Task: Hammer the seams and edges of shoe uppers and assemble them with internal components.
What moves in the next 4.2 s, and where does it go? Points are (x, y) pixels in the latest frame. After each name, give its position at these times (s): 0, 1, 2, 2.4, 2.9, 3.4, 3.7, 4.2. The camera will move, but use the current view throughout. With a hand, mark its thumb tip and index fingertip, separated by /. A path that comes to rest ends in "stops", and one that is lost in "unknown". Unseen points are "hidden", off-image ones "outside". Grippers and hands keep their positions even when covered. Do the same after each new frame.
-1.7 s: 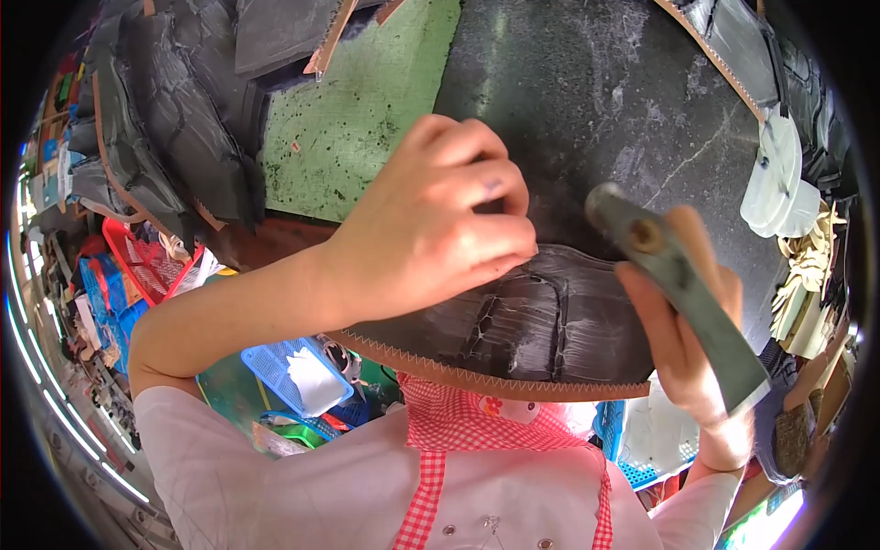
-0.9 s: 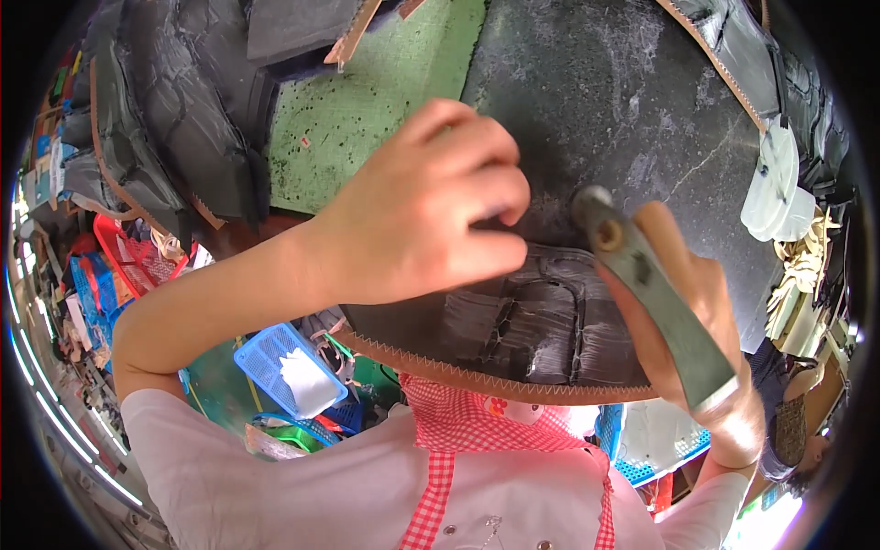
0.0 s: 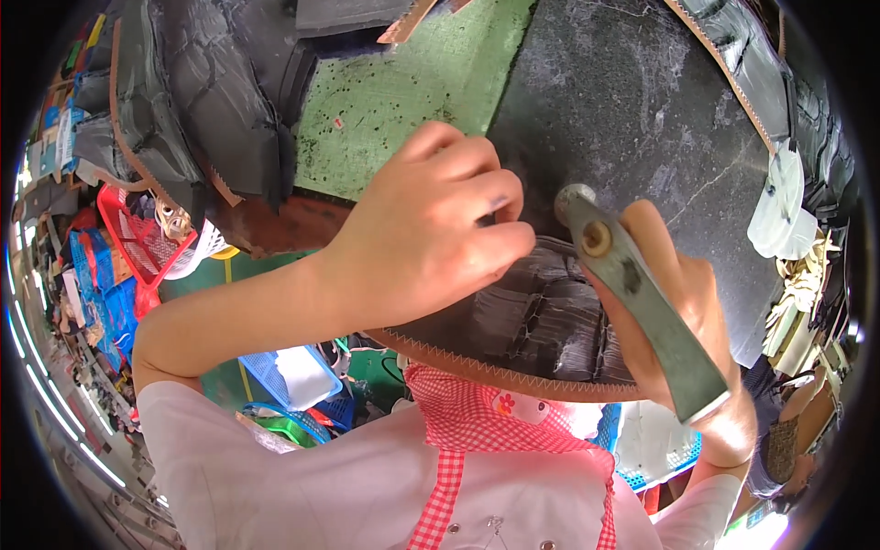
metal cobbler's hammer: (633, 282) (748, 330) (708, 305) (707, 297) (721, 296) (703, 285) (702, 304) hidden
black shoe upper with brown trim: (536, 316) (671, 316) (659, 315) (650, 317) (649, 317) (647, 318) (654, 324) (763, 175)
left hand: (487, 255)/(508, 244) (644, 261)/(688, 239) (604, 250)/(631, 244) (592, 254)/(617, 243) (589, 255)/(607, 248) (587, 255)/(597, 245) (600, 264)/(612, 255) (602, 111)/(617, 9)
right hand: (588, 286)/(600, 258) (720, 320)/(730, 301) (680, 310)/(688, 294) (676, 297)/(681, 288) (676, 288)/(681, 271) (680, 280)/(685, 273) (665, 313)/(680, 281) (805, 125)/(810, 126)

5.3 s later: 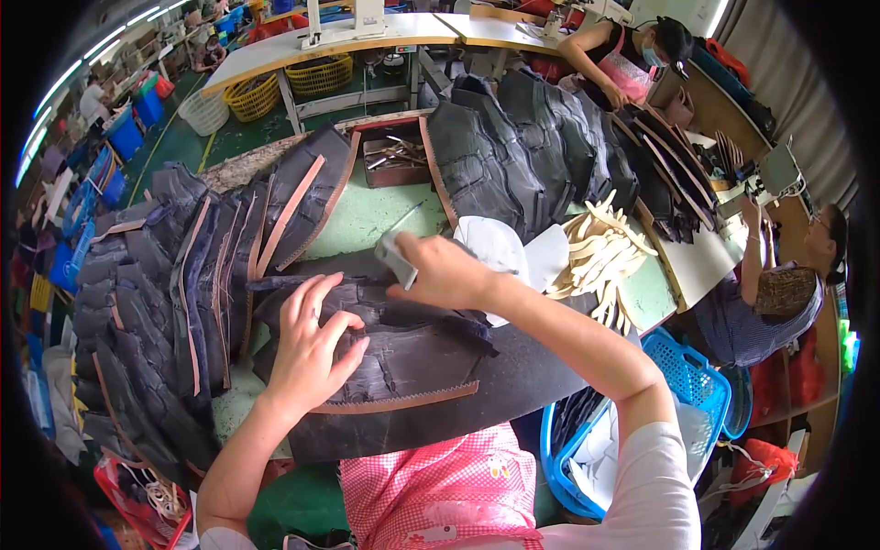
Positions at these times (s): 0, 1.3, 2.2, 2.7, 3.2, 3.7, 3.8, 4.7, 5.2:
metal cobbler's hammer: (399, 261) (500, 418) (468, 388) (468, 394) (452, 390) (444, 417) (433, 393) (426, 411) (424, 431)
black shoe upper with brown trim: (385, 344) (380, 458) (377, 461) (382, 469) (382, 469) (374, 464) stops
left hand: (359, 345)/(351, 331) (418, 409)/(425, 391) (404, 409)/(402, 397) (403, 419)/(404, 407) (397, 428)/(400, 418) (374, 431)/(377, 417) (369, 432)/(374, 420) (361, 441)/(359, 428) (358, 444)/(357, 429)
right hand: (392, 286)/(404, 255) (477, 433)/(482, 423) (447, 409)/(446, 397) (443, 412)/(439, 401) (433, 407)/(425, 394) (426, 431)/(422, 414) (416, 422)/(415, 407) (410, 432)/(401, 421) (407, 437)/(400, 423)

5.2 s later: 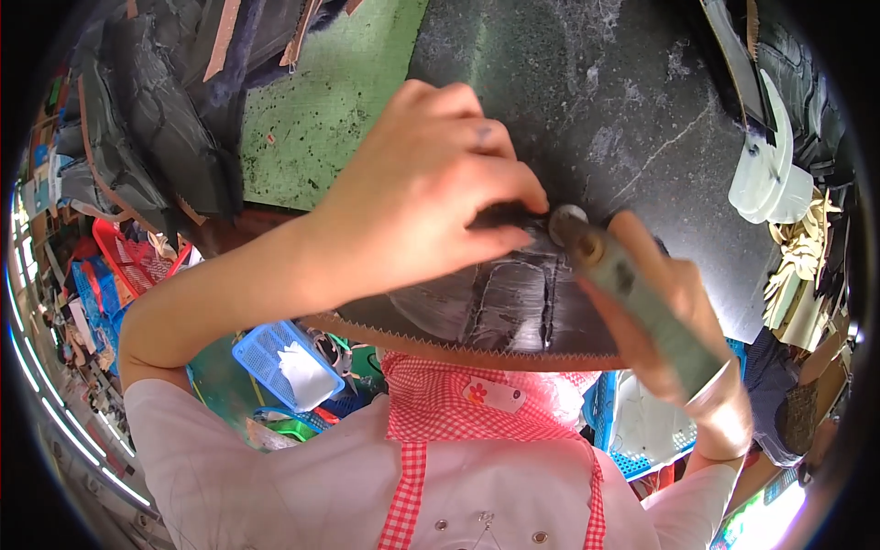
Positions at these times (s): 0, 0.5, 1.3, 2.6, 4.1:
metal cobbler's hammer: (628, 291) (669, 271) (614, 289) (549, 298) (679, 302)
black shoe upper with brown trim: (509, 296) (507, 291) (507, 297) (489, 302) (615, 308)
left hand: (497, 240)/(520, 219) (492, 245)/(507, 228) (478, 241)/(490, 224) (432, 233)/(443, 216) (552, 243)/(579, 230)
right hand: (593, 280)/(595, 251) (609, 277)/(623, 253) (580, 287)/(582, 248) (533, 267)/(534, 250) (641, 300)/(653, 273)

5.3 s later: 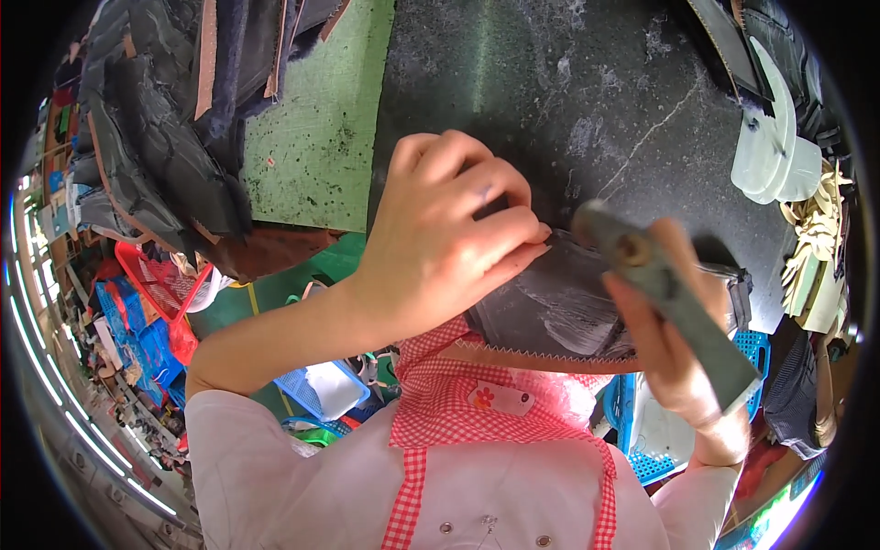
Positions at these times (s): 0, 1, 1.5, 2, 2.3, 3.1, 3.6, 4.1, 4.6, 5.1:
metal cobbler's hammer: (663, 289) (636, 263) hidden hidden (743, 254) (715, 315) (758, 269) (710, 282) (726, 260) (693, 289)
black shoe upper with brown trim: (605, 302) (608, 306) outside outside stops
black shoe upper with brown trim: (722, 39) (722, 39) (722, 39) outside (627, 314) (532, 290) (531, 293) (532, 295) (536, 302) (532, 305)
left hand: (518, 246)/(523, 234) (524, 252)/(527, 234) (187, 14)/outside unknown
right hand: (610, 279)/(607, 252) (606, 283)/(604, 254) (756, 18)/(764, 22) (749, 61)/(765, 28) (693, 301)/(704, 235) (683, 313)/(693, 293) (694, 282)/(702, 247) (672, 284)/(684, 265) (687, 272)/(691, 253) (656, 292)/(669, 264)

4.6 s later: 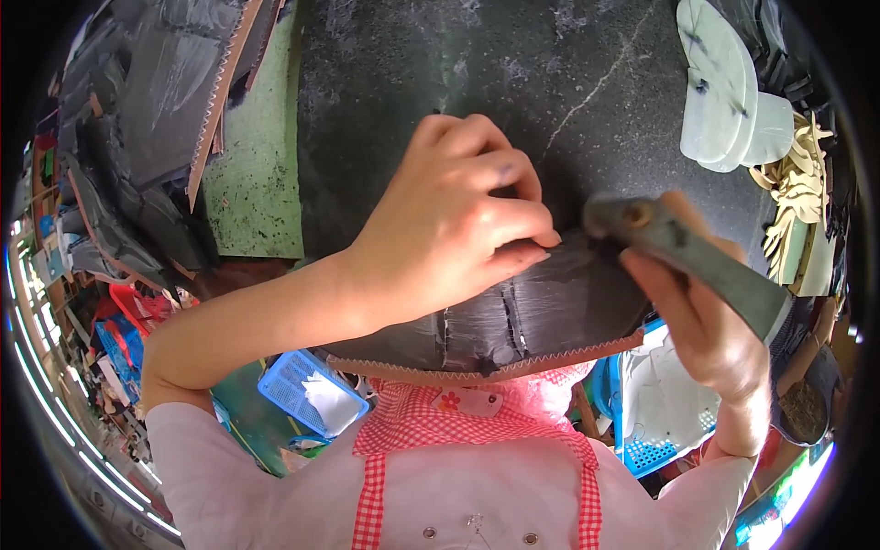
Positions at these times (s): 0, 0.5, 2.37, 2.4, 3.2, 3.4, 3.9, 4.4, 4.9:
metal cobbler's hammer: (681, 247) (645, 283) (573, 372) (572, 374) (578, 365) (588, 357) (737, 280) (631, 282) (593, 306)
left hand: (521, 252)/(539, 234) (497, 252)/(508, 237) (522, 243)/(522, 226) (521, 243)/(518, 228) (514, 235)/(516, 232) (513, 237)/(525, 224) (516, 251)/(521, 237) (491, 263)/(500, 244) (465, 254)/(481, 242)
right hand: (635, 265)/(639, 244) (603, 290)/(612, 260) (563, 354)/(577, 338) (562, 353)/(577, 338) (566, 344)/(578, 331) (568, 340)/(581, 321) (668, 276)/(661, 258) (588, 295)/(600, 251) (568, 290)/(567, 271)

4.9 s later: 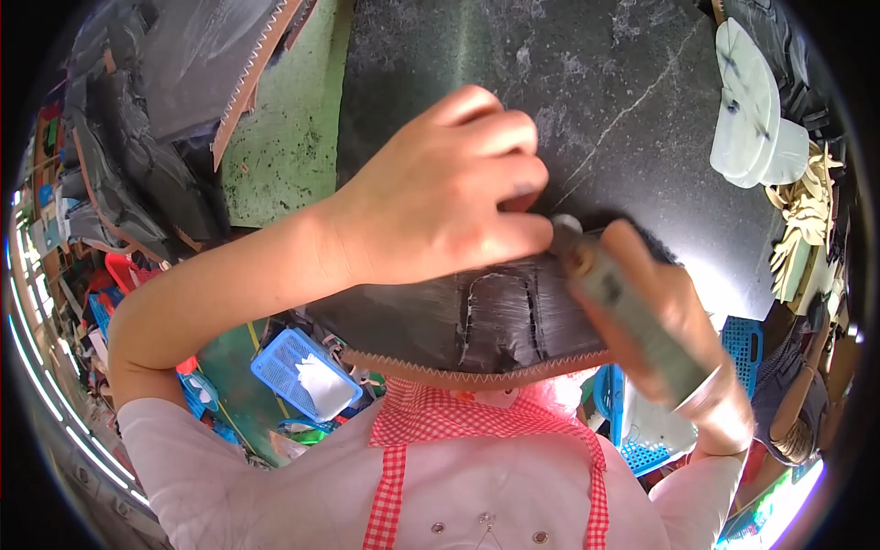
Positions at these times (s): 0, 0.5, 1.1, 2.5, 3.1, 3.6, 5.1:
metal cobbler's hammer: (622, 300) (630, 271) (631, 305) (749, 286) (697, 291) (665, 274) (595, 276)
black shoe upper with brown trim: (498, 305) (496, 301) (501, 306) (585, 300) (579, 305) (570, 305) (538, 312)
left hand: (499, 241)/(519, 230) (481, 254)/(496, 243) (474, 269)/(487, 260) (569, 242)/(587, 227) (527, 235)/(555, 235) (520, 244)/(538, 233) (446, 252)/(467, 237)
right hand: (597, 283)/(598, 264) (589, 270)/(592, 252) (576, 296)/(581, 270) (689, 283)/(698, 260) (635, 283)/(641, 262) (615, 285)/(626, 261) (566, 284)/(555, 251)

